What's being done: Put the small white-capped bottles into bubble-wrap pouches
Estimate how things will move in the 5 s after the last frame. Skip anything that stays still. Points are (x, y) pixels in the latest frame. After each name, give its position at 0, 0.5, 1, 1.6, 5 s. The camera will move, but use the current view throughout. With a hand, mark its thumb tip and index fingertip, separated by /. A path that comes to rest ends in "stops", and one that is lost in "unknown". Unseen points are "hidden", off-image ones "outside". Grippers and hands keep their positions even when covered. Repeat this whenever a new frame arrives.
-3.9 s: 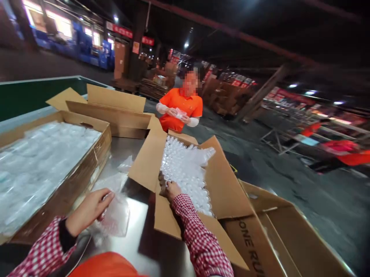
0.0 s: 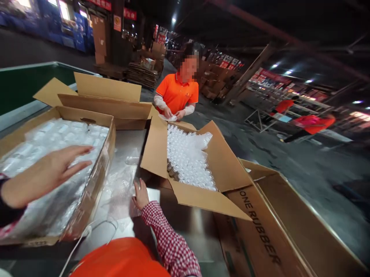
bubble-wrap pouch: (120, 196) (130, 225) (152, 229) (160, 212) hidden
left hand: (90, 163)/(92, 148) (131, 213)/(128, 192) (155, 209)/(149, 211) (153, 198)/(149, 187) unknown
right hand: (133, 199)/(133, 183) (140, 203)/(139, 208) (148, 222)/(149, 215) (161, 201)/(158, 198) (171, 189)/(161, 180)

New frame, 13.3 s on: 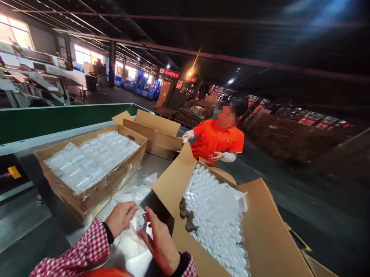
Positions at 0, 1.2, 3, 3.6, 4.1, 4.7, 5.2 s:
bubble-wrap pouch: (132, 235) (136, 221) hidden hidden hidden hidden hidden
small white-capped bottle: (142, 223) (133, 235) hidden hidden hidden hidden hidden
bubble-wrap pouch: hidden hidden (109, 206) (114, 203) (139, 224) (142, 243) (156, 270)
left hand: (138, 207)/(135, 218) (131, 199)/(128, 206) (124, 144)/(122, 144) (117, 165)/(122, 166) (145, 214)/(144, 217) (139, 212)/(141, 205) (158, 239)/(156, 225)
right hand: (143, 233)/(143, 213) (144, 224)/(139, 224) (139, 222)/(138, 224) (132, 200)/(130, 202) (157, 207)/(154, 208) (150, 250)/(140, 238) (142, 255)/(146, 253)

